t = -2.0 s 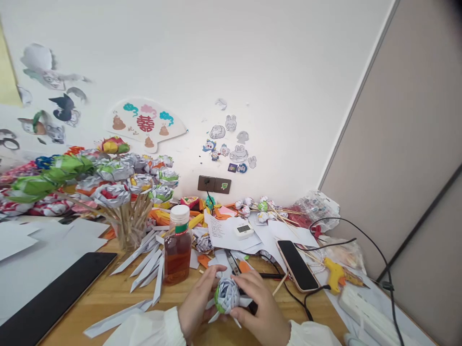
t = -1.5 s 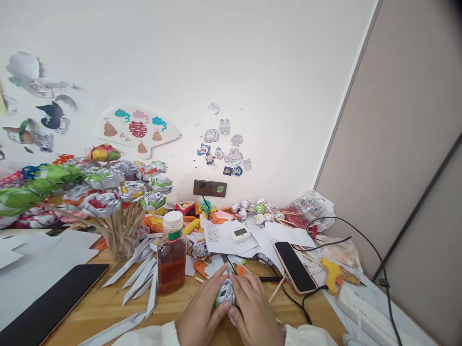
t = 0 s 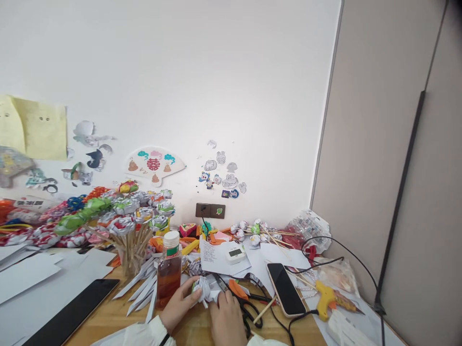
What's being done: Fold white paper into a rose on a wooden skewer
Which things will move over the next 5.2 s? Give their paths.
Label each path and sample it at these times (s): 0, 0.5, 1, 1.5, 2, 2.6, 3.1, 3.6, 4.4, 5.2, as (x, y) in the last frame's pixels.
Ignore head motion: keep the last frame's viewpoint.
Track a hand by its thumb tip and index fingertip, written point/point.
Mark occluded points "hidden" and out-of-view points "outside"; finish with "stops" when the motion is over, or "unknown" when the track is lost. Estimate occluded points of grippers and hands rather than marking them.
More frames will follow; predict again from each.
white and green paper rose: (201, 288) (201, 285) (202, 289) (204, 294) (203, 299) (205, 308) stops
wooden skewer: hidden hidden (227, 273) (232, 302) (236, 310) (248, 315) (251, 308) (250, 306) (252, 317) (249, 318)
left hand: (202, 287)/(206, 278) (205, 294)/(204, 275) (207, 301)/(205, 281) (205, 306)/(208, 282) (204, 310)/(209, 285) (205, 315)/(213, 294) stops

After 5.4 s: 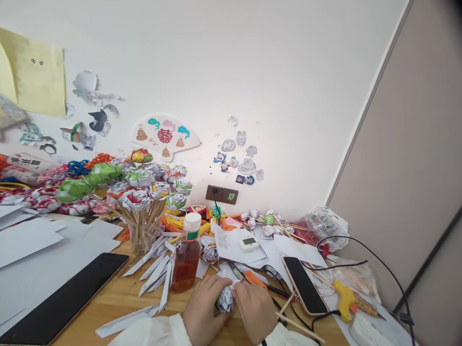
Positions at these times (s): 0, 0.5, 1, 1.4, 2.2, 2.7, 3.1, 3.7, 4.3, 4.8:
white and green paper rose: (225, 300) (225, 299) (225, 299) (224, 300) (228, 288) (225, 281) (224, 286) (224, 290) (225, 293) (226, 294)
wooden skewer: (277, 315) (277, 316) (273, 311) (272, 310) (277, 305) (268, 306) (277, 302) (274, 313) (266, 311) (267, 311)
left hand: (222, 307)/(234, 286) (223, 307)/(234, 287) (220, 307)/(233, 287) (217, 309)/(233, 286) (223, 303)/(228, 279) (231, 294)/(225, 263) (227, 301)/(227, 270) (227, 304)/(228, 272) (226, 309)/(230, 277) (226, 309)/(232, 278)
right hand: (238, 289)/(236, 294) (237, 292)/(235, 286) (238, 294)/(234, 292) (240, 292)/(232, 293) (246, 285)/(239, 279) (241, 291)/(238, 288) (236, 305)/(244, 269) (239, 289)/(234, 276) stops

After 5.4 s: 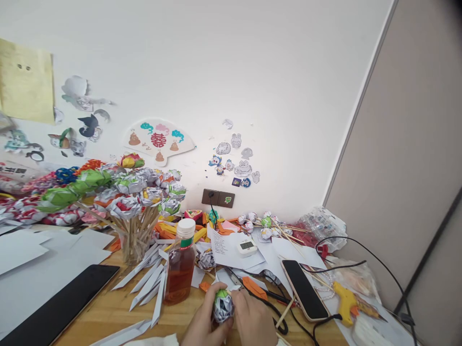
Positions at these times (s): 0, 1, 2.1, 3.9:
white and green paper rose: (223, 306) (224, 308) (222, 305) (224, 320)
wooden skewer: (267, 327) (268, 327) (268, 324) (277, 311)
left hand: (227, 318)/(227, 287) (223, 324)/(226, 290) (222, 322)/(225, 287) (225, 331)/(226, 281)
right hand: (239, 300)/(233, 298) (239, 298)/(235, 303) (237, 301)/(233, 298) (234, 311)/(233, 312)

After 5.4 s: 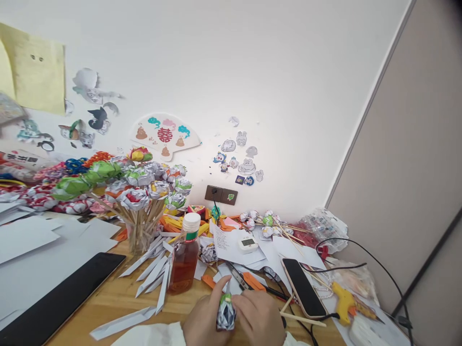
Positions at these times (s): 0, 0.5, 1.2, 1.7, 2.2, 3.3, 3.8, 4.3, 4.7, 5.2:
white and green paper rose: (226, 313) (226, 316) (227, 315) (226, 315) (226, 314) (226, 305) (229, 300) (237, 303) (230, 288) (230, 290)
wooden skewer: (279, 313) (276, 316) (270, 308) (266, 308) (266, 308) (273, 308) (275, 305) (277, 305) (275, 307) (275, 309)
left hand: (221, 327)/(227, 278) (222, 326)/(229, 281) (221, 326)/(229, 279) (221, 326)/(229, 280) (221, 324)/(229, 279) (227, 328)/(226, 272) (225, 319)/(229, 274) (236, 322)/(229, 266) (223, 277)/(229, 273) (221, 282)/(228, 273)
right hand: (238, 303)/(232, 303) (235, 305)/(233, 310) (236, 304)/(236, 298) (236, 308)/(234, 304) (236, 307)/(234, 304) (244, 291)/(240, 279) (247, 285)/(244, 276) (246, 285)/(242, 289) (243, 289)/(238, 289) (249, 286)/(240, 281)

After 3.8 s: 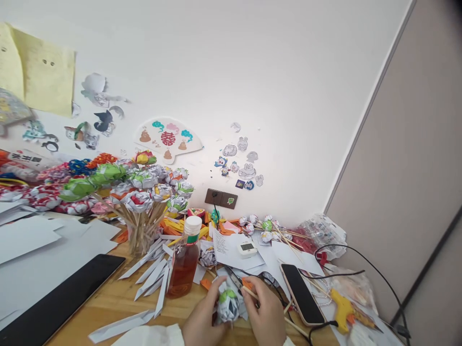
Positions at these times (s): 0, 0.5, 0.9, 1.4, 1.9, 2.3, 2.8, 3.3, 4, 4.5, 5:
white and green paper rose: (228, 305) (236, 308) (229, 292) (230, 294) (226, 302) (227, 304) stops
wooden skewer: (274, 310) (276, 311) (274, 313) (274, 315) (278, 312) (278, 321) (279, 321) (274, 323) (275, 317) (277, 320) (272, 315)
left hand: (224, 324)/(228, 278) (235, 327)/(228, 270) (223, 281)/(229, 277) (221, 286)/(227, 277) (221, 283)/(229, 285) (223, 286)/(229, 286) (222, 287)/(229, 286) (224, 288)/(230, 289) stops
right hand: (246, 290)/(243, 280) (246, 289)/(242, 294) (243, 293)/(237, 293) (249, 291)/(240, 286) (241, 297)/(234, 290) (243, 297)/(236, 297) (242, 299)/(235, 298) (242, 297)/(238, 299) (242, 300)/(238, 297) (243, 301)/(234, 293) (242, 300)/(238, 300)

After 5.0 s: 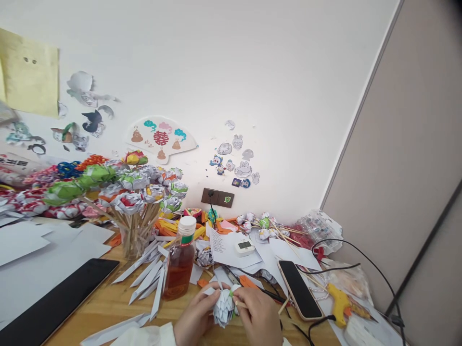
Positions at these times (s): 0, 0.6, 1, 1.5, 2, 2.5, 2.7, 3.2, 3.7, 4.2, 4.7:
white and green paper rose: (224, 307) (222, 309) (219, 319) (216, 325) (216, 325) (217, 325) (217, 324) (216, 323) (217, 323) (220, 320) (222, 307)
wooden skewer: (269, 312) (276, 310) (271, 309) (274, 324) (274, 325) (273, 315) (272, 315) (265, 314) (266, 315) (271, 314) (277, 313)
left hand: (222, 289)/(226, 290) (223, 284)/(221, 300) (226, 289)/(221, 301) (225, 291)/(219, 305) (224, 290)/(219, 306) (224, 291)/(219, 304) (223, 290)/(218, 304) (223, 291)/(218, 305) (224, 292)/(220, 305) (226, 291)/(221, 304) (221, 285)/(219, 297)
right hand: (238, 299)/(235, 299) (237, 301)/(233, 304) (231, 306)/(231, 311) (229, 310)/(229, 316) (229, 311)/(228, 317) (229, 308)/(231, 302) (230, 310)/(229, 306) (231, 311)/(227, 312) (231, 310)/(225, 312) (232, 306)/(229, 291) (237, 300)/(231, 297)

